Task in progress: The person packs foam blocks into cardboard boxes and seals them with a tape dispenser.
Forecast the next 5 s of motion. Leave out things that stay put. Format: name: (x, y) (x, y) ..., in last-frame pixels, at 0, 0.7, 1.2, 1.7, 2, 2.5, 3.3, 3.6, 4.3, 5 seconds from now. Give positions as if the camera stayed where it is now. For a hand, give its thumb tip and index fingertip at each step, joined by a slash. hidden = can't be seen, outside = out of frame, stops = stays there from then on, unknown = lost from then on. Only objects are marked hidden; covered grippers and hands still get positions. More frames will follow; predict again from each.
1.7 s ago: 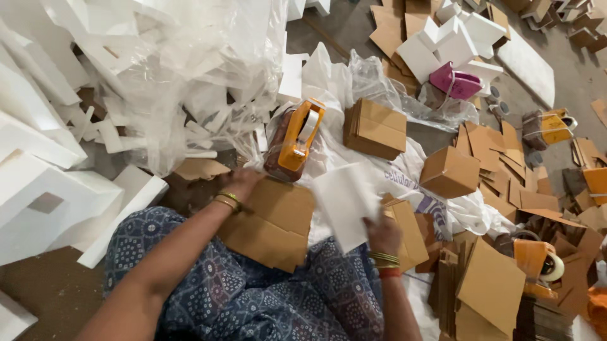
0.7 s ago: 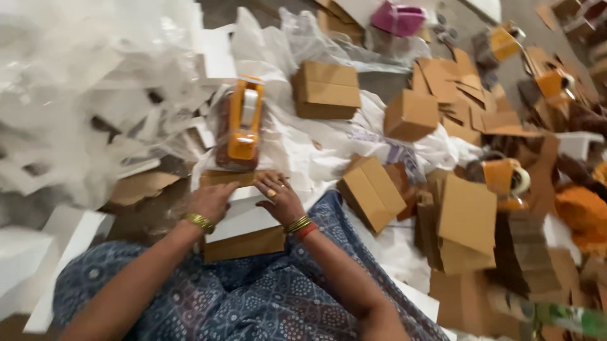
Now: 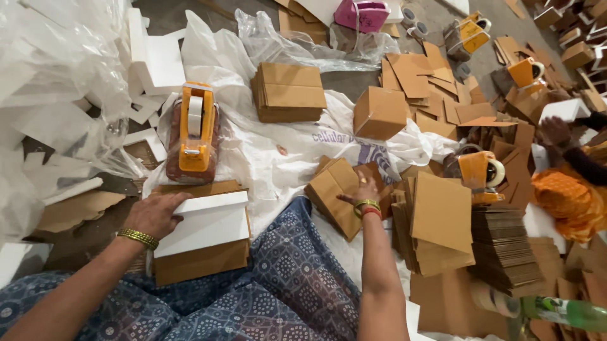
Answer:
white L-shaped foam block: (204, 222) (206, 218) (205, 222) (204, 221) (203, 220) (166, 240) (209, 196) (210, 199) (182, 191) (174, 185)
creased brown cardboard sheet: (341, 193) (325, 198) (327, 201) (332, 200) (325, 199) (188, 234) (195, 227) (192, 233) (168, 223) (149, 222)
left hand: (179, 218)/(188, 196) (181, 214)/(189, 194) (183, 217)/(189, 196) (182, 217)/(187, 196) (181, 218)/(185, 197) (187, 204)/(187, 196) (179, 205)/(185, 198) (182, 210)/(187, 198) (144, 217)/(129, 180) (168, 195)/(171, 178)
right hand: (336, 195)/(358, 169) (313, 208)/(335, 189) (307, 206)/(329, 192) (296, 206)/(308, 184) (349, 179)/(351, 176) (208, 251)/(189, 238) (232, 226)/(240, 216) (228, 210)/(235, 185) (211, 204)/(220, 193) (201, 138)/(211, 145)

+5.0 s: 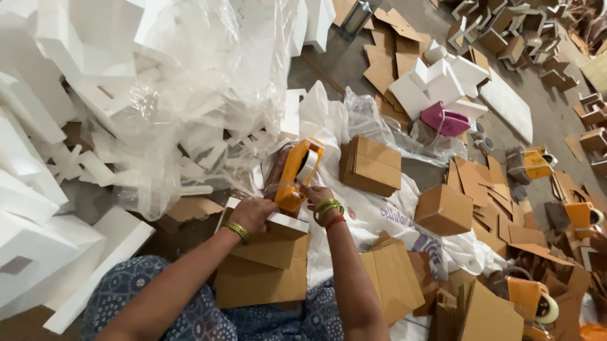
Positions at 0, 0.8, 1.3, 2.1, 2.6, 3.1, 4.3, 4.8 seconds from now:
white L-shaped foam block: (275, 218) (274, 217) (274, 220) (291, 230) (291, 239) (308, 240) (296, 230) (297, 212)
creased brown cardboard sheet: (266, 244) (262, 244) (263, 244) (278, 255) (283, 262) (301, 262) (286, 255) (298, 246)
left hand: (267, 224)/(275, 211) (261, 220)/(274, 213) (261, 223)/(274, 216) (281, 224)/(290, 222) (270, 233)/(281, 214) (274, 231)/(288, 219) (274, 227)/(269, 217) (285, 227)/(273, 203)
right hand: (301, 186)/(302, 192) (289, 238)/(291, 245) (299, 198)/(296, 202) (299, 248)/(304, 232) (294, 185)/(297, 191) (279, 242)/(280, 238) (286, 217)/(293, 218) (303, 238)/(316, 223)

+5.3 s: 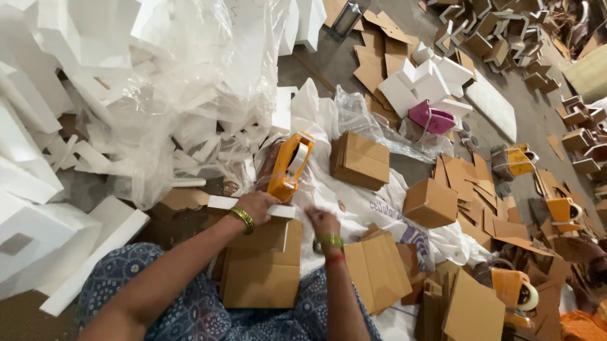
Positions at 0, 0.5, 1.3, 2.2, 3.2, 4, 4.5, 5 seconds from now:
white L-shaped foam block: (249, 206) (263, 208) (261, 206) (258, 209) (287, 220) (285, 200) (281, 191) (241, 168)
creased brown cardboard sheet: (258, 234) (257, 238) (254, 232) (256, 237) (272, 240) (280, 226) (279, 215) (228, 197)
left hand: (269, 217)/(278, 204) (270, 220)/(279, 205) (261, 214)/(274, 203) (260, 218)/(269, 207) (267, 209)/(273, 204) (279, 207)/(282, 189) (277, 205)/(279, 185) (217, 172)/(220, 148)
right hand: (304, 213)/(310, 212) (295, 212)/(293, 206) (296, 192)/(296, 197) (290, 188)/(288, 192) (298, 241)/(304, 221) (306, 184)/(302, 185) (306, 182)/(301, 183) (305, 187)/(301, 189)

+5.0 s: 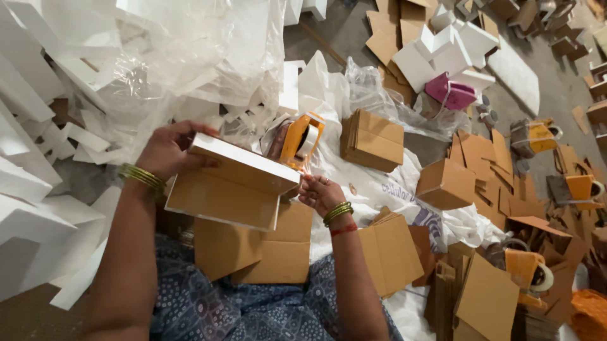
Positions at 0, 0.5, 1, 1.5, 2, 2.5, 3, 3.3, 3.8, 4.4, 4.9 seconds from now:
white L-shaped foam block: (242, 161) (235, 197) (290, 194) (308, 205) (307, 211) (296, 207) (296, 205) (297, 209) (286, 288) hidden hidden
creased brown cardboard sheet: (228, 192) (198, 236) (284, 224) (297, 225) (292, 231) (289, 234) (285, 232) (290, 234) (293, 321) hidden hidden
flattened brown cardboard box: (230, 246) (230, 246) (230, 246) (230, 246) (230, 246) (230, 246) (230, 246) (230, 246) (230, 246) (270, 254) (279, 262)
left hand: (215, 166)/(218, 139) (190, 163)/(192, 130) (291, 204)/(286, 181) (280, 203)/(284, 188) (279, 213)/(289, 198) (283, 216)/(280, 201) (279, 213)/(276, 197) (282, 219)/(283, 196) (238, 219)/(248, 206) (247, 202)/(240, 190) (138, 140)/(163, 85)
right hand: (312, 178)/(308, 179) (316, 179)/(313, 182) (302, 187)/(298, 188) (283, 212)/(284, 215) (284, 216)/(281, 220) (297, 180)/(295, 186) (289, 184)/(290, 184) (294, 192)/(298, 187) (324, 306)/(315, 284) (373, 243)/(372, 234) (346, 284)/(342, 267)

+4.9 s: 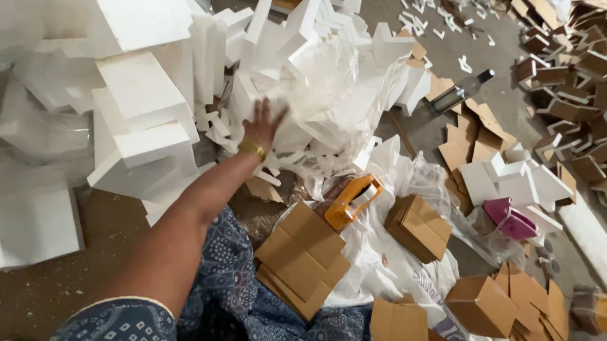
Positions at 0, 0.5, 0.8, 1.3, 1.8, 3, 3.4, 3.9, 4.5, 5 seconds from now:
white L-shaped foam block: (144, 106) (144, 106) (144, 106) (144, 106) hidden (304, 247) (305, 247) (304, 256) (296, 256) (295, 253)
large clear plastic sheet: (318, 104) (326, 99) (334, 98) (275, 99) (270, 117) stops
left hand: (252, 132)/(285, 105) (278, 133)/(280, 123) (257, 136)/(259, 116) (222, 134)/(220, 93) (213, 183)/(225, 150) (308, 216)/(315, 215) (306, 240)/(319, 223) (302, 233)/(317, 227) (307, 242)/(318, 230) (303, 239)/(315, 226)
right hand: (347, 325)/(349, 309) outside outside/(363, 340) outside/(358, 335) (372, 331)/(378, 318) (314, 250)/(324, 227) (318, 245)/(324, 229) (325, 267)/(348, 257) (346, 282)/(355, 274) (398, 323)/(412, 320)

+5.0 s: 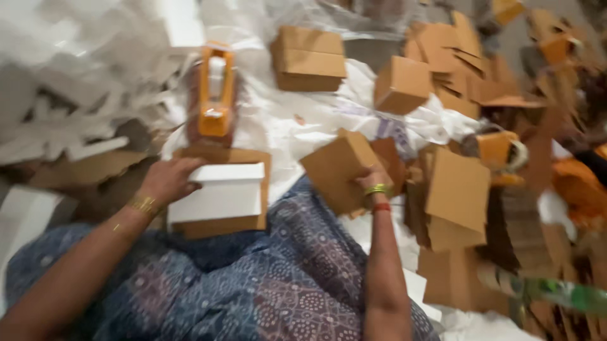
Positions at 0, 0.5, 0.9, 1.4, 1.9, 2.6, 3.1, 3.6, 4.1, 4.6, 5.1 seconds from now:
white L-shaped foam block: (218, 191) (213, 179) (209, 172) (200, 167) (177, 158) (181, 157) (185, 159) (186, 161) (184, 167) (214, 161) (222, 153)
creased brown cardboard sheet: (343, 172) (214, 215) (208, 207) (210, 198) (194, 191) (195, 189) (196, 188) (195, 193) (194, 197) (220, 187) (226, 185)
left hand: (200, 186)/(203, 163) (209, 185)/(209, 168) (194, 170)/(198, 168) (189, 167)/(191, 161) (200, 169)/(205, 152) (199, 164)/(208, 149) (193, 160)/(204, 151) (194, 159)/(198, 156) (201, 163)/(205, 159) (193, 159)/(198, 143) (219, 161)/(214, 143)
right hand: (347, 177)/(358, 165) (228, 195)/(227, 187) (226, 179)/(222, 173) (224, 175)/(226, 153) (241, 111)/(243, 113) (236, 178)/(234, 177) (250, 143)/(254, 144) (225, 129)/(226, 133) (227, 159)/(232, 150) (236, 121)/(246, 112) (234, 151)/(229, 156)

